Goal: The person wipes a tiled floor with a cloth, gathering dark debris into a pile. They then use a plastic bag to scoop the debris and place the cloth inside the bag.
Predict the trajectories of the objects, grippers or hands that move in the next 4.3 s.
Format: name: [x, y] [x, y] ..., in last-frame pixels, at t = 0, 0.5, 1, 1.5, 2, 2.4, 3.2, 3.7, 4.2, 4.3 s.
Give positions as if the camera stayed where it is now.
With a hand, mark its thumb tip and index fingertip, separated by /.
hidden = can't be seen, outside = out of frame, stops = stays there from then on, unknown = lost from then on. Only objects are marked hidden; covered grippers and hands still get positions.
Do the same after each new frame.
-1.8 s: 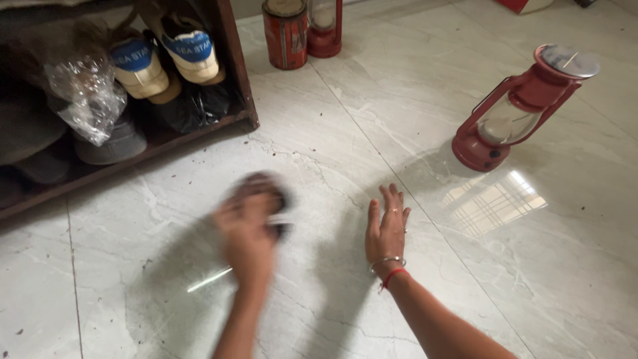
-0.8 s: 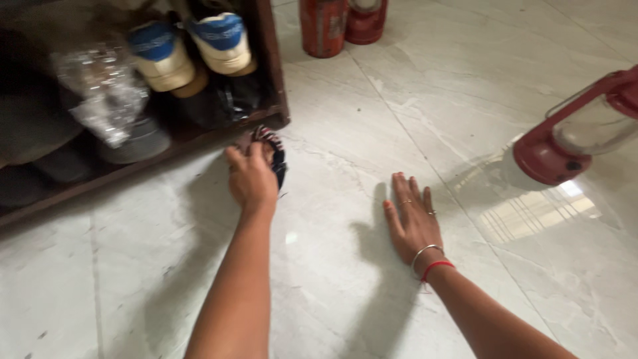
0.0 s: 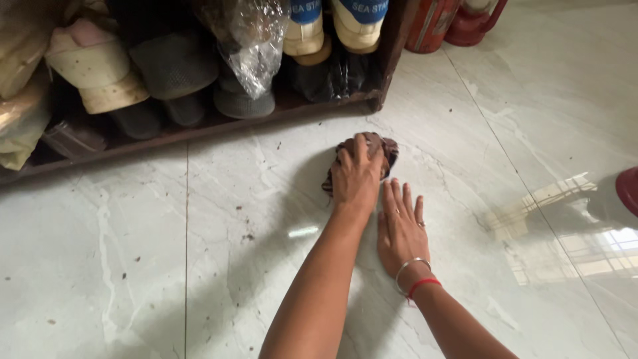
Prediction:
dark floral rag: [365, 158] [197, 177] [317, 213] [246, 206] [285, 267] [292, 286] outside outside outside outside
left hand: [375, 167]/[378, 143] [208, 181]/[183, 166] [311, 218]/[303, 211] [234, 195]/[232, 197] [275, 277]/[273, 272] [278, 288]/[276, 279] outside outside outside outside
right hand: [386, 212]/[392, 178] [386, 216]/[391, 183] [400, 223]/[404, 193] [400, 244]/[398, 208] [390, 289]/[385, 255] [404, 308]/[406, 271] [395, 358]/[383, 314] outside/[341, 338] [259, 330]/[264, 304] [234, 324]/[238, 306]

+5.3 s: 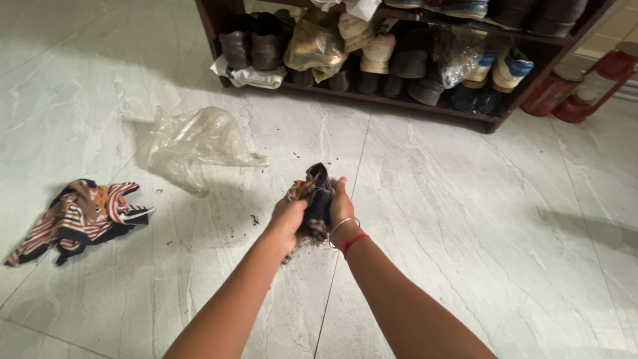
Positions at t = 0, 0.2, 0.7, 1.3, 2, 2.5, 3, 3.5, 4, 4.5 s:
dark floral rag: [315, 201] [314, 201] [316, 191] [190, 207] [179, 223] [198, 221] [82, 277] [81, 268] [27, 248] [18, 225]
striped brown, red and black cloth: [82, 219] [82, 219] [82, 219] [82, 219] [82, 219] [82, 219] [82, 219] [86, 213] [88, 188] [34, 131]
left hand: [307, 202]/[310, 191] [307, 203]/[310, 194] [306, 188]/[317, 184] [189, 201]/[191, 189] [191, 223]/[177, 218] [186, 219]/[187, 205] [64, 281]/[86, 254] [69, 258]/[78, 229] [1, 264]/outside [19, 242]/outside
right hand: [344, 179]/[325, 183] [350, 186]/[331, 197] [355, 180]/[319, 188] [298, 213]/[301, 213] [283, 217]/[281, 219] [248, 216]/[249, 212] [172, 230]/[175, 220] [79, 231]/[105, 227] [53, 154]/[59, 153] outside

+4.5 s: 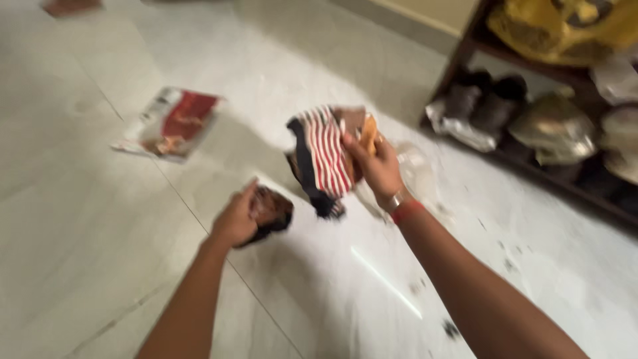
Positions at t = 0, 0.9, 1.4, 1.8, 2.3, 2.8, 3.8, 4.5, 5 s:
dark floral rag: [267, 211] [291, 222] [231, 248] [366, 240] [208, 220] [318, 202] [288, 297] [362, 242] [353, 239]
striped brown, red and black cloth: [329, 156] [363, 212] [391, 240] [411, 240] [402, 222] [405, 226] [476, 269] [487, 244] [466, 224]
left hand: [262, 224]/[256, 187] [279, 219]/[271, 182] [249, 268]/[234, 244] [372, 253]/[369, 232] [220, 230]/[205, 209] [327, 217]/[326, 208] [303, 312]/[291, 288] [347, 259]/[348, 239] [358, 265]/[349, 238]
right hand: [339, 146]/[339, 137] [381, 206]/[374, 205] [407, 217]/[398, 212] [427, 214]/[416, 211] [427, 197]/[412, 198] [426, 201]/[415, 204] [493, 231]/[480, 236] [517, 212]/[501, 214] [484, 197]/[469, 196]

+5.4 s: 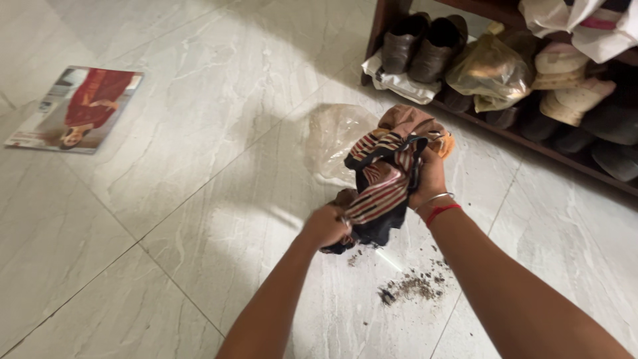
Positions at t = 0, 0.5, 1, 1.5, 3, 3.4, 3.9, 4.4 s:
dark floral rag: [341, 221] [348, 217] [348, 217] [348, 217] [350, 192] [264, 161] [345, 162] [313, 154]
striped brown, red and black cloth: [391, 172] [237, 195] [225, 224] stops
clear plastic bag: [337, 142] [337, 142] [337, 142] [345, 141] [450, 169] [434, 157] [439, 149] [447, 153]
left hand: [350, 228]/[346, 216] [235, 182]/[214, 170] [306, 196]/[287, 165] [350, 158]/[321, 154] [344, 196]/[344, 173] [272, 164]/[251, 152] [343, 185]/[342, 172] [311, 159]/[308, 153]
right hand: [414, 143]/[397, 144] [261, 205]/[267, 193] [366, 199]/[370, 187] [360, 184]/[350, 170] [449, 197]/[499, 163] [427, 192]/[444, 169] [428, 193]/[425, 179] [370, 175]/[385, 148]

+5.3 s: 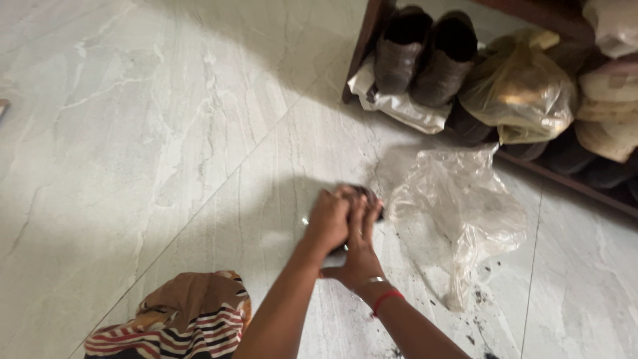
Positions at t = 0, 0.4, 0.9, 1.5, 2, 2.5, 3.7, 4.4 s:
dark floral rag: [355, 207] [247, 181] [247, 139] [338, 170] [292, 126] [396, 182] [427, 275] [386, 306]
clear plastic bag: [459, 209] [459, 209] [459, 209] [459, 209] [459, 209] [459, 209] [535, 238] outside
left hand: [365, 208]/[364, 200] [253, 178]/[240, 172] [263, 152]/[251, 131] [332, 162]/[335, 157] [308, 141]/[301, 120] [397, 185]/[409, 190] [428, 301]/[446, 288] [406, 347]/[408, 315]
right hand: [315, 274]/[369, 196] [312, 257]/[333, 179] [318, 255]/[329, 182] [345, 244]/[365, 188] [341, 251]/[357, 193] [353, 232]/[361, 219] [600, 301]/[594, 234] outside/[584, 352]

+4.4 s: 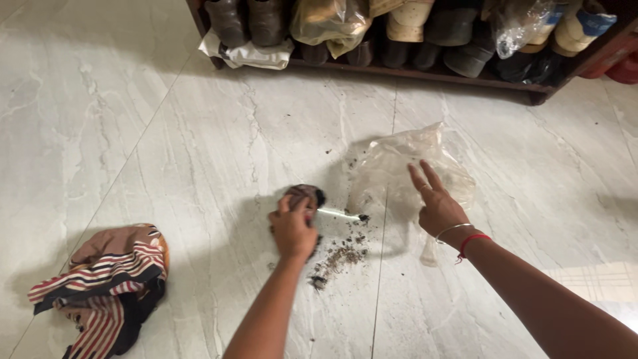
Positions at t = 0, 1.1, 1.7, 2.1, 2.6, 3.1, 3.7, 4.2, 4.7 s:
dark floral rag: [302, 207] [330, 212] [284, 229] stops
clear plastic bag: [411, 179] [428, 183] [422, 186] [430, 180] [445, 175] [446, 173] [441, 188] [436, 191] [436, 193]
pile of dark debris: [341, 257] [358, 247] [358, 247] [366, 240] [355, 234] [355, 234] [346, 243] [352, 243] [353, 240]
left hand: [309, 221]/[305, 199] [341, 227]/[340, 197] [368, 335]/[381, 300] [376, 282]/[386, 251] [360, 175]/[339, 155] [373, 177]/[370, 162] [332, 246]/[335, 218] [332, 257]/[347, 241] [339, 249]/[355, 225]
right hand: [433, 214]/[410, 165] [452, 223]/[436, 163] [444, 237]/[408, 191] [450, 227]/[442, 172] [443, 213]/[447, 162] [439, 211]/[449, 165] [442, 235]/[441, 176] [437, 242]/[430, 181] [440, 243]/[430, 182]

